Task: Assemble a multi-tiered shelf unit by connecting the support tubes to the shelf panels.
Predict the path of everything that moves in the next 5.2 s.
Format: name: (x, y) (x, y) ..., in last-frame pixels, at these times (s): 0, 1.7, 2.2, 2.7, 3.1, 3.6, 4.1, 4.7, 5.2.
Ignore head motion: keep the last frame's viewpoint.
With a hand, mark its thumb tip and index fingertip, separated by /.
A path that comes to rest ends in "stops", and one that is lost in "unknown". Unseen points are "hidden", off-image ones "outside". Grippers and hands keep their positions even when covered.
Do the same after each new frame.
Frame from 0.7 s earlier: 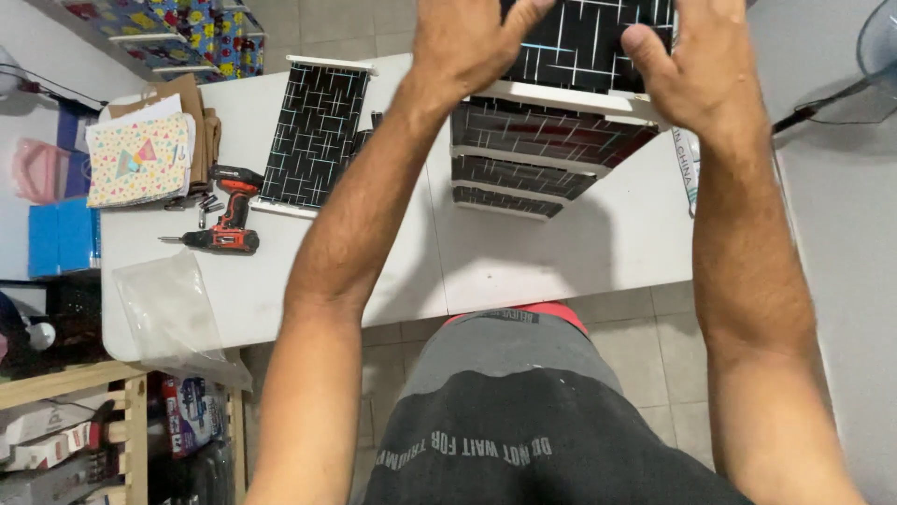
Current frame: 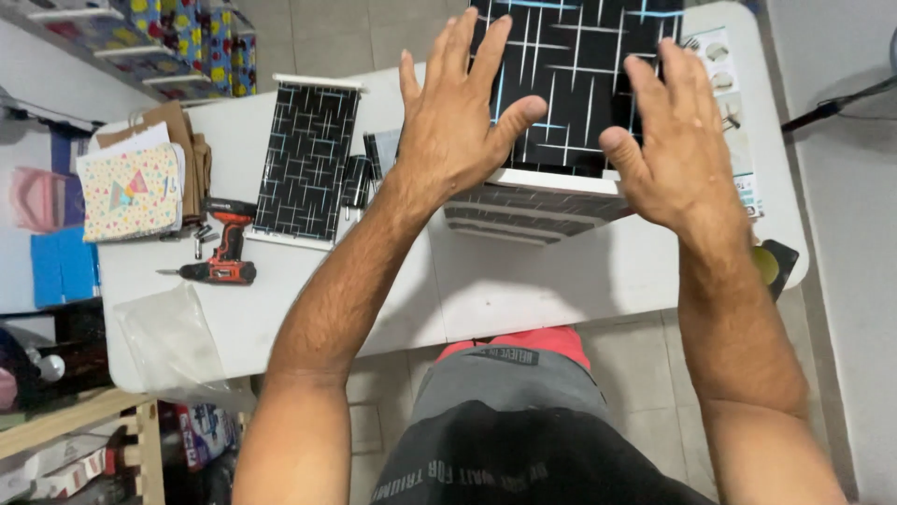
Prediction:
black patterned multi-tier shelf unit: (561, 133) (655, 160) (642, 162) stops
black patterned fabric panel with two metal tubes: (383, 151) (383, 151) (385, 114) (354, 107) (486, 213) (543, 355) outside outside outside
left hand: (542, 101)/(502, 12) (461, 221)/(460, 213) (417, 145)/(403, 141) (414, 163)/(423, 162) (443, 232)/(452, 222) (378, 318)/(391, 320) (770, 256)/(788, 188) (877, 237)/(823, 181) (811, 238)/(766, 222)
right hand: (608, 134)/(635, 53) (777, 255)/(787, 255) unknown

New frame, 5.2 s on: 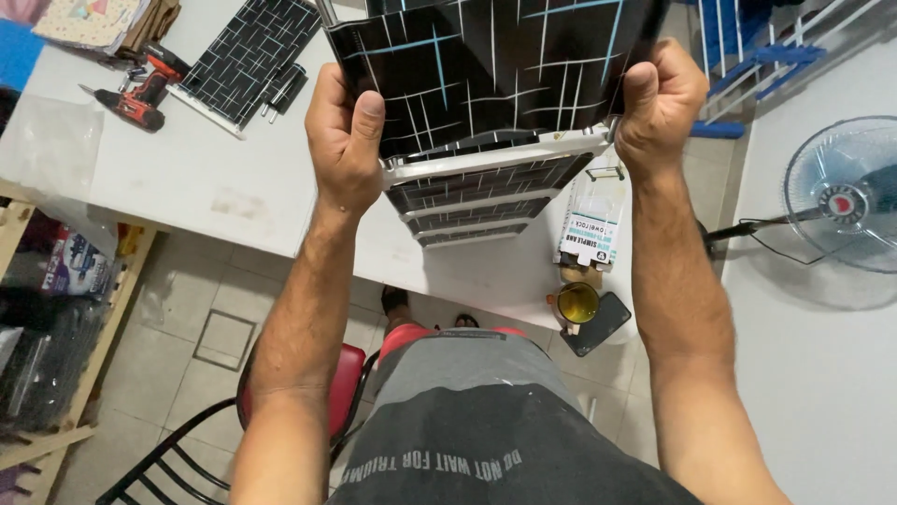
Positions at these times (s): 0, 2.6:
black patterned fabric panel with two metal tubes: (493, 73) (385, 134)
left hand: (372, 91)/(377, 89) (372, 144)/(381, 96)
right hand: (636, 72)/(622, 77) (404, 71)/(406, 47)

